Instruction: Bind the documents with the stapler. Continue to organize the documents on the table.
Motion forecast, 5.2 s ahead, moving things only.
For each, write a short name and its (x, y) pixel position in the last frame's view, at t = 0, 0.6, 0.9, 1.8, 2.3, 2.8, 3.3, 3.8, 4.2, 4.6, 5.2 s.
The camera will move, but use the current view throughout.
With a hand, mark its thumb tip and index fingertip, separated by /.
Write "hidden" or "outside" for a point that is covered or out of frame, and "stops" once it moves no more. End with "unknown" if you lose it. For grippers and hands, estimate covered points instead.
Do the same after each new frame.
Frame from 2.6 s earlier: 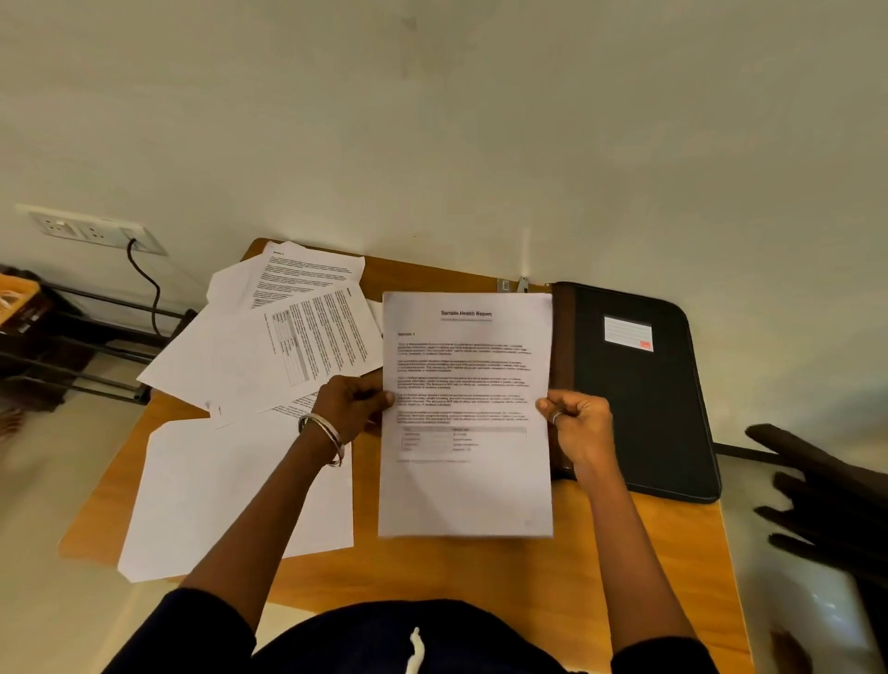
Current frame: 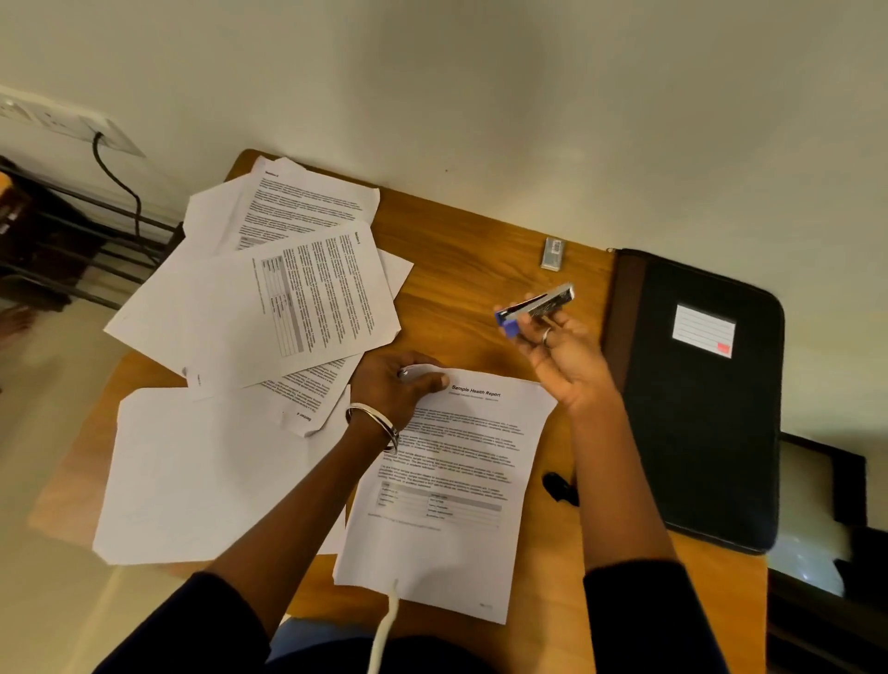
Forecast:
stack of printed report pages: (451, 489) (442, 538) (452, 556) (448, 571) (446, 564) (433, 523) (455, 494) (458, 501) (458, 486) stops
silver and blue stapler: (534, 307) (494, 403) (497, 415) (501, 432) (493, 428) (579, 395) (581, 525) (511, 461) (479, 477) (487, 489) (487, 489)
printed sheet with text and table: (289, 306) (289, 306) (289, 306) (289, 306) (289, 306) (289, 306) (289, 306) (289, 306) (289, 306) (285, 308) (284, 346)
left hand: (448, 373)/(439, 371) (450, 408)/(449, 398) (456, 420)/(457, 415) (457, 430)/(450, 431) (467, 454)/(444, 416) (416, 420)/(400, 402) (417, 391)/(394, 370) (394, 503)/(377, 477) (321, 469)/(325, 446) (160, 430)/(156, 407) (158, 441)/(122, 347)
right hand: (504, 338)/(511, 308) (473, 424)/(483, 387) (477, 435)/(482, 398) (480, 449)/(483, 413) (474, 443)/(476, 421) (564, 409)/(577, 383) (544, 496)/(559, 502) (483, 481)/(508, 458) (464, 484)/(490, 452) (267, 396)/(293, 346) (245, 376)/(314, 338)

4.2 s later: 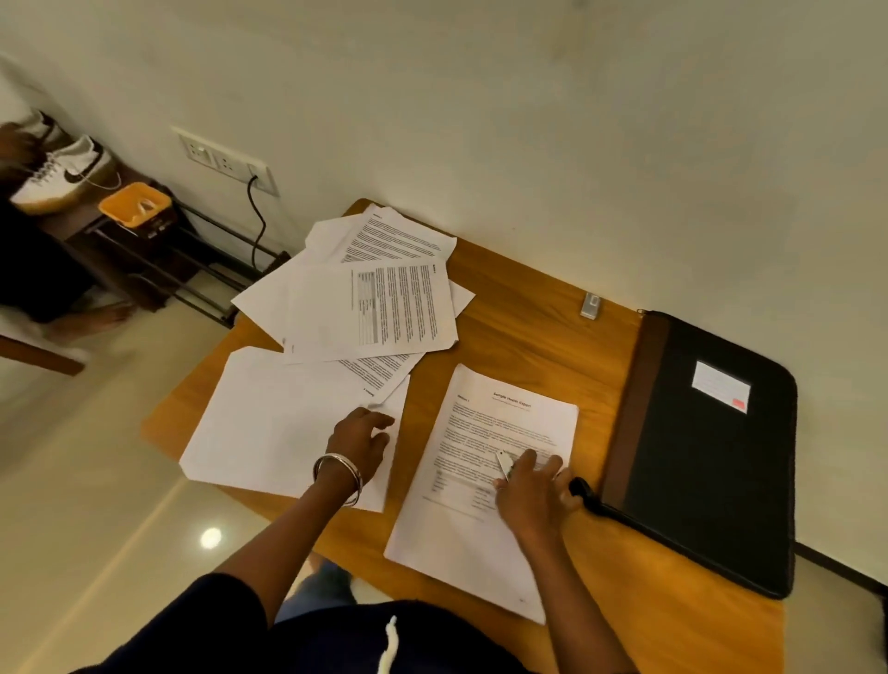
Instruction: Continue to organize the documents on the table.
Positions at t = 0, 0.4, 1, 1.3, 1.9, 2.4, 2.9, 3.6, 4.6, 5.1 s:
printed sheet with text and table: (368, 308) (365, 308) (353, 337) (356, 354) (358, 355) (357, 349) (341, 325) (428, 321) (397, 325) (435, 326)
printed sheet with text and table: (397, 240) (397, 240) (397, 240) (397, 240) (397, 240) (397, 240) (397, 240) (397, 240) (397, 240) (346, 279)
left hand: (380, 431)/(385, 415) (260, 377)/(261, 360) (250, 391)/(246, 313) (250, 390)/(260, 319) (264, 363)/(263, 318) (310, 349)/(292, 326) (289, 337)/(295, 319) (275, 361)/(274, 325) (298, 324)/(272, 287) (297, 323)/(272, 291)
right hand: (496, 474)/(522, 451) (346, 368)/(374, 335) (331, 352)/(389, 335) (367, 384)/(388, 329) (369, 386)/(388, 331) (358, 393)/(384, 335) (374, 347)/(399, 339) (452, 367)/(459, 368) (417, 362)/(422, 370) (428, 365)/(454, 363)

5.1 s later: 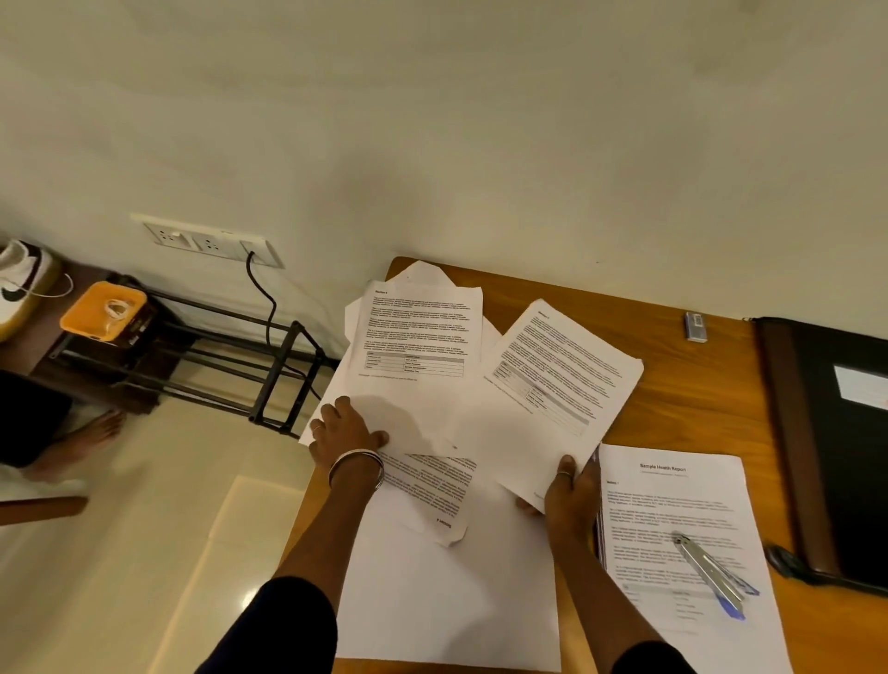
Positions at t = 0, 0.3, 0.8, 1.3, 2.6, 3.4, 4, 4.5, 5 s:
printed sheet with text and table: (545, 400) (537, 402) (577, 397) (584, 357) (465, 366) (510, 371) (527, 334) stops
printed sheet with text and table: (413, 361) (418, 371) (421, 385) (408, 383) (413, 448) (469, 296) stops
printed sheet with text and table: (430, 489) (430, 489) (430, 489) (430, 489) (430, 489) (382, 441) (419, 346) (459, 382) (465, 406)
left hand: (386, 439)/(343, 407) (361, 414)/(340, 398) (389, 446)/(348, 440) (390, 454)/(340, 441) (409, 452)/(401, 446) (416, 484)/(409, 478) (315, 391)/(290, 378) (381, 497)/(364, 449) (381, 514)/(372, 449)
right hand: (565, 457)/(586, 442) (560, 453)/(580, 429) (602, 460)/(604, 451) (594, 428)/(594, 423) (504, 415)/(504, 404) (515, 433)/(526, 398) (492, 322)/(486, 320) (507, 357)/(506, 325) (416, 489)/(419, 432)

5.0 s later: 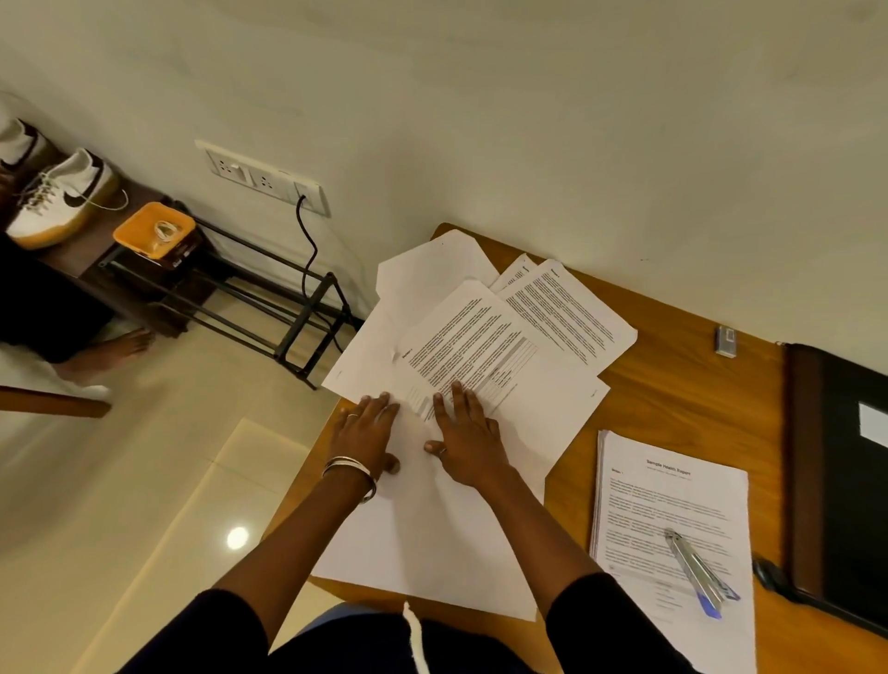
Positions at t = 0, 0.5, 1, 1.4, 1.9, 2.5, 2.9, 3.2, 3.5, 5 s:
printed sheet with text and table: (493, 368) (461, 308) stops
printed sheet with blank back: (430, 514) (426, 510) (444, 412) (455, 422) (456, 437) (500, 468) (527, 522) stops
printed title sheet with folded corner: (430, 275) (430, 275) (430, 275) (430, 275) (430, 275) (430, 275) (430, 275) (430, 275) (422, 266) (463, 388)
left hand: (392, 458)/(393, 397) (392, 431)/(385, 416) (377, 334)/(382, 355) (391, 330)/(407, 351) (410, 382)/(406, 383) (392, 441)/(378, 380) (381, 416)/(379, 378) (372, 322)/(364, 316) (390, 275)/(370, 281) (429, 316)/(422, 306)
right hand: (429, 441)/(440, 390) (442, 447)/(465, 392) (426, 476)/(432, 384) (520, 377)/(523, 350) (519, 392)/(522, 373) (482, 378)/(513, 340) (421, 405)/(431, 382) (424, 393)/(437, 379) (444, 371)/(458, 354) (542, 360)/(543, 335)

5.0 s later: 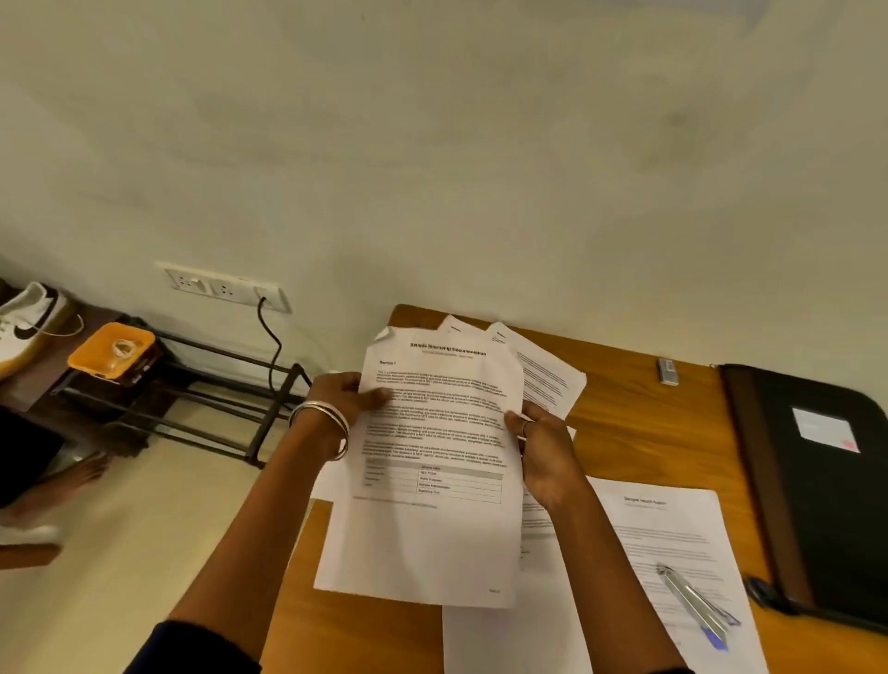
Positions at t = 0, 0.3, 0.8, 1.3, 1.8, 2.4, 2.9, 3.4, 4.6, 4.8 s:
printed title sheet with folded corner: (433, 459) (445, 472) (454, 492) (479, 523) (517, 563) (524, 586) (448, 581) (387, 604) (397, 600) (391, 597)
left hand: (393, 395)/(385, 387) (398, 422)/(387, 412) (406, 446)/(399, 434) (424, 468)/(412, 456) (445, 504)/(429, 493) (443, 519)/(419, 506) (404, 494)/(387, 476) (383, 489)/(385, 481) (394, 496)/(395, 483) (386, 496)/(388, 484)
right hand: (503, 418)/(500, 394) (519, 440)/(518, 423) (548, 419)/(545, 410) (567, 438)/(566, 430) (589, 456)/(581, 442) (580, 472)/(574, 456) (517, 431)/(533, 396) (433, 450)/(424, 437) (428, 489)/(422, 464) (439, 473)/(431, 456)

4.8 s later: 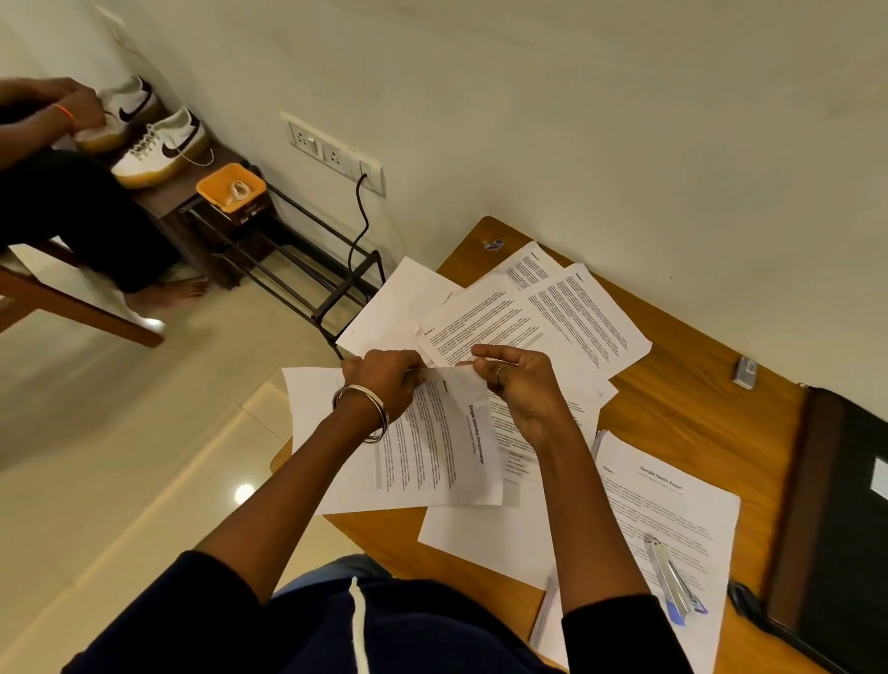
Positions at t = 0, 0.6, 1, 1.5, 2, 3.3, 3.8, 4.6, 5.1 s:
printed sheet with text and table: (493, 329) (493, 329) (493, 329) (493, 329) (493, 329) (486, 323) (485, 329) (445, 322) (445, 322)
printed title sheet with folded corner: (400, 438) (409, 447) (430, 418) (433, 448) (490, 439) (592, 383) (586, 393) (575, 411) (493, 407)
printed sheet with blank back: (393, 308) (393, 308) (393, 308) (393, 308) (393, 308) (393, 308) (393, 308) (387, 339) (381, 374)
left hand: (420, 370)/(426, 362) (421, 373)/(425, 366) (393, 352)/(394, 353) (381, 381)/(380, 382) (397, 415)/(377, 407) (448, 398)/(446, 355) (449, 415)/(448, 384) (395, 415)/(374, 373) (384, 352)/(379, 315)
right hand: (473, 366)/(471, 351) (500, 349)/(491, 341) (558, 376)/(549, 389) (498, 419)/(496, 413) (561, 440)/(555, 445) (589, 404)/(586, 416) unknown

